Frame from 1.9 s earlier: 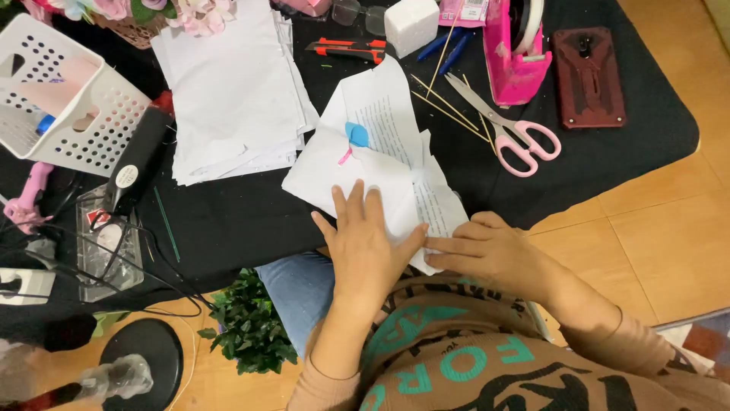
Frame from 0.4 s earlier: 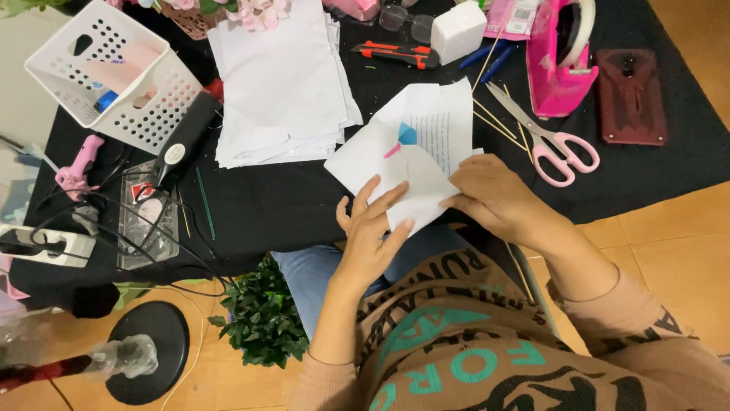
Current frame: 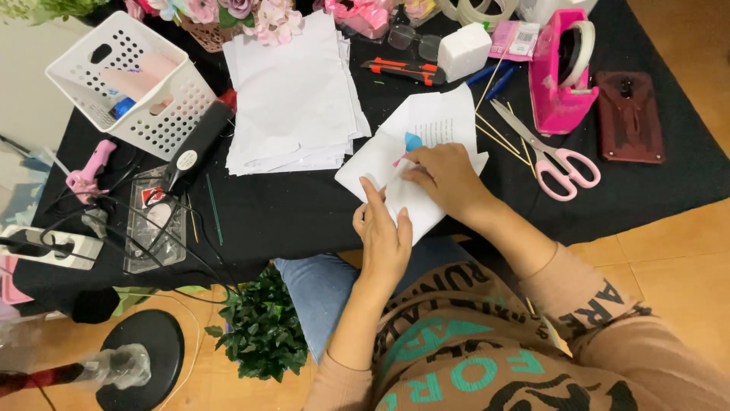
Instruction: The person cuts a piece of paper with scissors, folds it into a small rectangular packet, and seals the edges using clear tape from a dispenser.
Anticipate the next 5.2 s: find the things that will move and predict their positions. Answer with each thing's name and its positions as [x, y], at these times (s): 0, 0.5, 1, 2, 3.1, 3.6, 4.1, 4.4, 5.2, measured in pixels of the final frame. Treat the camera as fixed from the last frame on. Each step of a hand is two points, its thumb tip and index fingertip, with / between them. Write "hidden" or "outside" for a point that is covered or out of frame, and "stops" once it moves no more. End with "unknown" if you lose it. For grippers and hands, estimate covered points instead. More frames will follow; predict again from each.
white folded paper packet: [408, 162] [412, 160] [411, 162] [404, 164] [421, 160] [418, 161] [412, 159] [411, 167] [408, 190]
left hand: [402, 212]/[362, 180] [415, 209]/[410, 191] [440, 236]/[431, 195] [442, 215]/[417, 179] [429, 177]/[412, 121] [431, 173]/[429, 131] [427, 174]/[432, 149] [425, 172]/[425, 153] [427, 225]/[398, 215]
right hand: [402, 174]/[408, 167] [464, 157]/[482, 129] [426, 123]/[425, 109] [456, 92]/[462, 64] [455, 137]/[451, 127] [438, 139]/[434, 138] [425, 125]/[424, 120] [428, 115]/[428, 115] [438, 191]/[430, 194]

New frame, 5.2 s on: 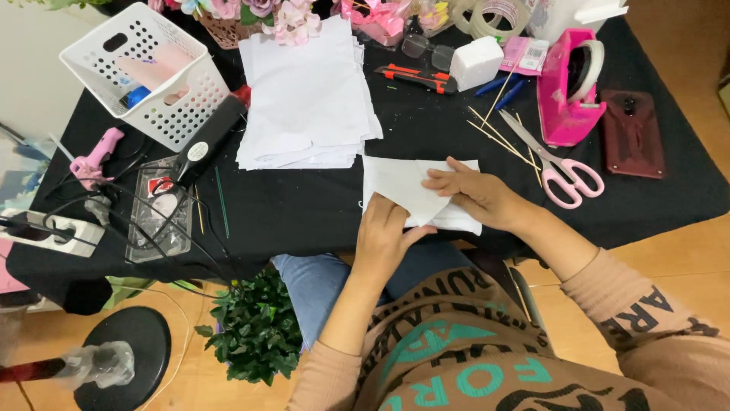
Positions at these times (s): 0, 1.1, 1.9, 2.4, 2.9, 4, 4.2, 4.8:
white folded paper packet: [417, 192] [412, 186] [415, 183] [406, 185] stops
pink tape dispenser: [569, 88] [569, 88] [571, 88] [529, 109] [487, 143] [493, 141] stops
left hand: [435, 226]/[407, 215] [435, 224]/[428, 218] [431, 219]/[429, 193] [423, 217]/[433, 176] [430, 217]/[433, 182] [446, 215]/[485, 153] stops
right hand: [447, 194]/[439, 196] [454, 209]/[446, 205] [564, 111]/[654, 63] [545, 144]/[612, 88] [502, 179]/[531, 124] [523, 140]/[524, 148] [528, 145]/[529, 153] [536, 172]/[536, 181]

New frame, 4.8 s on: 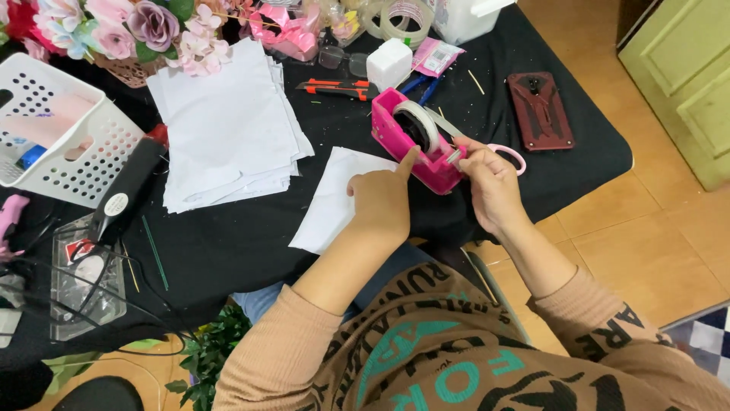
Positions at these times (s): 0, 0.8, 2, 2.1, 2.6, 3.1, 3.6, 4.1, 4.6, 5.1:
white folded paper packet: [338, 196] [334, 199] [334, 198] [334, 197] [334, 196] [332, 193] [325, 188] [327, 179] [333, 197] [333, 197]
left hand: [385, 220]/[410, 152] [369, 218]/[394, 147] [353, 234]/[338, 212] [353, 232]/[337, 211] [352, 232]/[338, 211] [346, 228]/[344, 211] [343, 227]/[343, 205] [342, 213]/[333, 189] [426, 219]/[406, 187] [447, 177]/[427, 161]
right hand: [460, 164]/[461, 173] [475, 186]/[484, 184] [354, 239]/[357, 236] [354, 233]/[359, 228] [356, 226]/[364, 224] [357, 221]/[362, 218] [352, 207]/[367, 199] [357, 199]/[350, 173] [460, 133]/[463, 131] [435, 135]/[438, 137]

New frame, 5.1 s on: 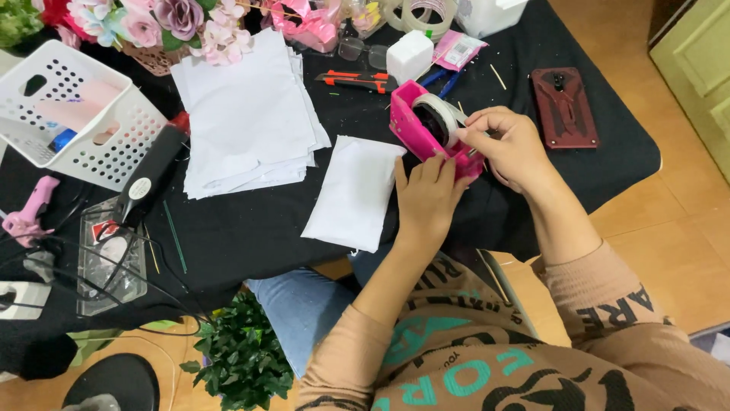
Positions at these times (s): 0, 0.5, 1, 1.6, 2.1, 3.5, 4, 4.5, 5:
white folded paper packet: [354, 193] [354, 193] [354, 193] [342, 197] [364, 193] [365, 200] [361, 196] [350, 186] [349, 179]
pink tape dispenser: [436, 130] [439, 127] [434, 127] [390, 164] stops
left hand: [470, 176]/[450, 159] [474, 164]/[453, 158] [475, 163]/[453, 160] [424, 174]/[400, 149] [380, 247]/[355, 188] [388, 254]/[385, 207] [380, 248]/[373, 205] [361, 239]/[350, 198] [356, 236]/[341, 194]
right hand: [460, 133]/[464, 135] [489, 155]/[493, 162] [483, 152]/[493, 162] [506, 163]/[521, 176] [449, 201]/[452, 210] [404, 204]/[398, 216] [393, 213]/[395, 222] [387, 211]/[387, 210] [388, 216]/[357, 188]

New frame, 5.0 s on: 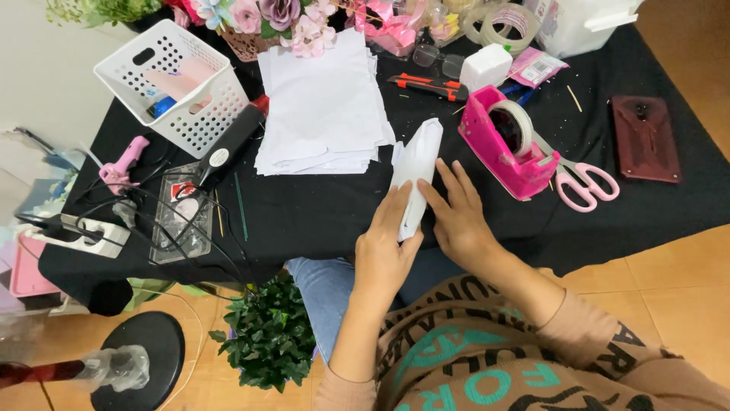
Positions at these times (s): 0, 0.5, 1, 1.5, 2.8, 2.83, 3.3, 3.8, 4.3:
white folded paper packet: [415, 171] [391, 169] [436, 189] [414, 223] [462, 150] stops
white sheet with printed text: [322, 103] [322, 103] [322, 103] [322, 103] [322, 103] [322, 103] [321, 102] [318, 105] [329, 77]
left hand: [417, 225]/[410, 183] [386, 212]/[371, 175] [375, 233]/[350, 200] [382, 258]/[370, 215] [414, 181]/[380, 128] [405, 179]/[376, 125] [368, 158]/[372, 120] [342, 141]/[343, 130] [296, 75]/[304, 59]
right hand: [444, 215]/[421, 182] [419, 225]/[405, 194] [452, 208]/[463, 168] [477, 245]/[480, 211] [473, 155]/[478, 122] [475, 154]/[479, 123] [470, 153]/[479, 125] [469, 153]/[477, 126] [476, 152]/[478, 126]

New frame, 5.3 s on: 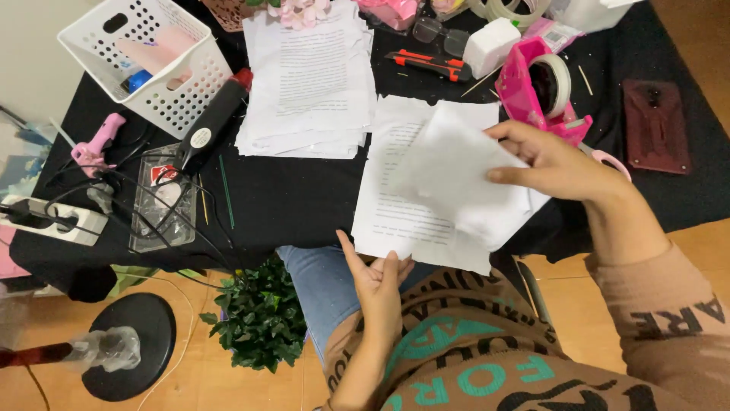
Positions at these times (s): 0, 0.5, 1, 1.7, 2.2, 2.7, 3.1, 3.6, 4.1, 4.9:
white folded paper packet: [468, 174] [434, 196] [428, 204] [429, 202] [422, 203] [431, 216] [501, 140] [454, 195] [458, 197] [473, 211]
white sheet with printed text: [411, 194] [430, 203] [417, 182] [422, 175] [413, 179] [419, 187] [436, 203] [446, 205] [456, 183] [465, 184]
left hand: [391, 254]/[337, 235] [407, 281]/[415, 262] [418, 245]/[414, 251] [400, 238]/[382, 217] [388, 238]/[378, 228] [380, 268]/[397, 254] [407, 268]/[430, 256] [465, 264]/[467, 266] [428, 231]/[416, 207] [448, 238]/[426, 207]
right hand: [491, 177]/[476, 148] [443, 187]/[426, 159] [484, 317]/[451, 244] [476, 220]/[479, 215] [479, 219]/[480, 215] [460, 211]/[480, 149] [551, 142]/[578, 112] [497, 186]/[498, 163] [494, 270]/[490, 253] [499, 272]/[495, 264]

